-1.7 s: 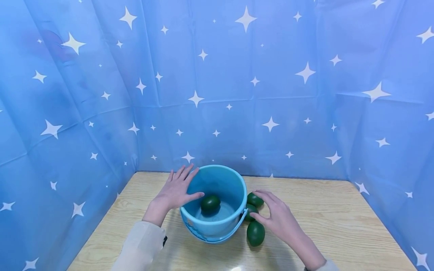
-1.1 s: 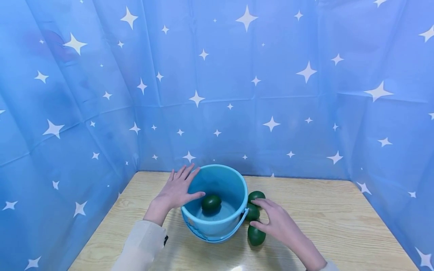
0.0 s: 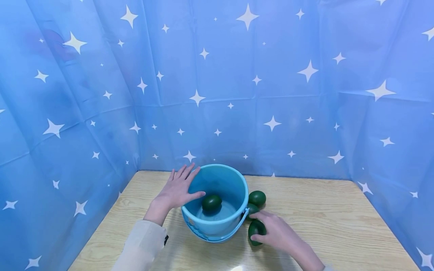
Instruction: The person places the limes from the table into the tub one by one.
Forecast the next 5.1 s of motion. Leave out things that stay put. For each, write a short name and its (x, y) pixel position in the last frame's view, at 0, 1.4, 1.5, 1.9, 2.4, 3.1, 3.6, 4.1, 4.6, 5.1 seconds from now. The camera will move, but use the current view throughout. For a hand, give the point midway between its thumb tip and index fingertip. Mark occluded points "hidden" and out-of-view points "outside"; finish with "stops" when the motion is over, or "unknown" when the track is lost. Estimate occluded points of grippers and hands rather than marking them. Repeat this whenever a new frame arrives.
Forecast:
right hand: (255, 228) (257, 235) (257, 235) stops

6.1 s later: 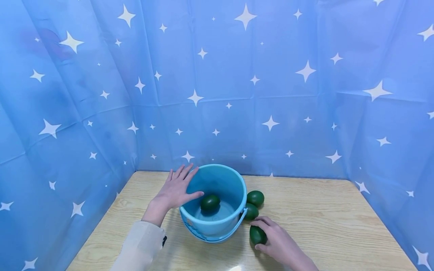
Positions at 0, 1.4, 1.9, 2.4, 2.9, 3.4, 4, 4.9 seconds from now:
dark green lime: (258, 235) (258, 230) (258, 228) (259, 226) (259, 224) (260, 222) (260, 219) hidden
right hand: (258, 236) (257, 230) (258, 227) (259, 226) (259, 224) (260, 222) (260, 219) unknown

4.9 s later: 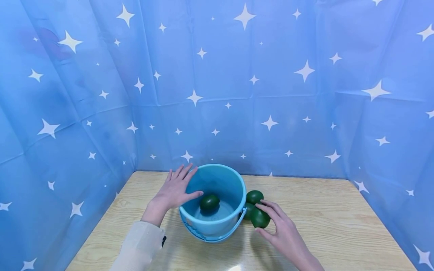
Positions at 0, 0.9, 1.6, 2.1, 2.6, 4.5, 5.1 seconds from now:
dark green lime: hidden (260, 213) (259, 206) (258, 202) (257, 200) (252, 193) (249, 192)

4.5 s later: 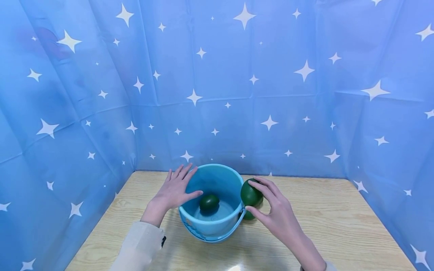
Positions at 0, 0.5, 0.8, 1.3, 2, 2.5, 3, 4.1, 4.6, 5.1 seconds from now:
dark green lime: (252, 193) (248, 192) (246, 191) (242, 190) (237, 187) (233, 187) (230, 187) (222, 212) stops
right hand: (253, 195) (250, 194) (247, 194) (244, 192) (239, 190) (234, 190) (231, 190) (227, 187) (234, 187) (240, 188)

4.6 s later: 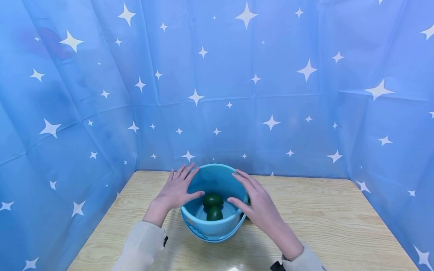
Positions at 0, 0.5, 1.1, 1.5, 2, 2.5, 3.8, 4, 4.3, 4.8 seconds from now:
right hand: (235, 187) (242, 188) (247, 190) (249, 190) (253, 191) (255, 192) (255, 200) (254, 204) (253, 206) (254, 211)

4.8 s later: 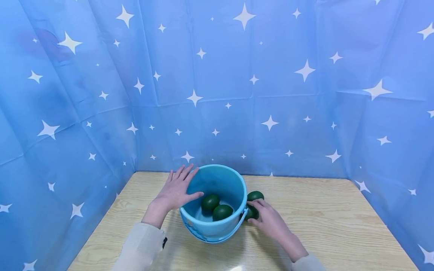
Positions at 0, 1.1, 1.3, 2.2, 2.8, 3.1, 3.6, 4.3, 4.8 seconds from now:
dark green lime: (251, 212) (251, 215) (251, 215) (253, 214) (254, 213) (255, 211) (256, 208) (257, 205) (258, 200)
right hand: (253, 211) (253, 215) (254, 215) (256, 213) (258, 211) (259, 209) (260, 206) (261, 202) (263, 199)

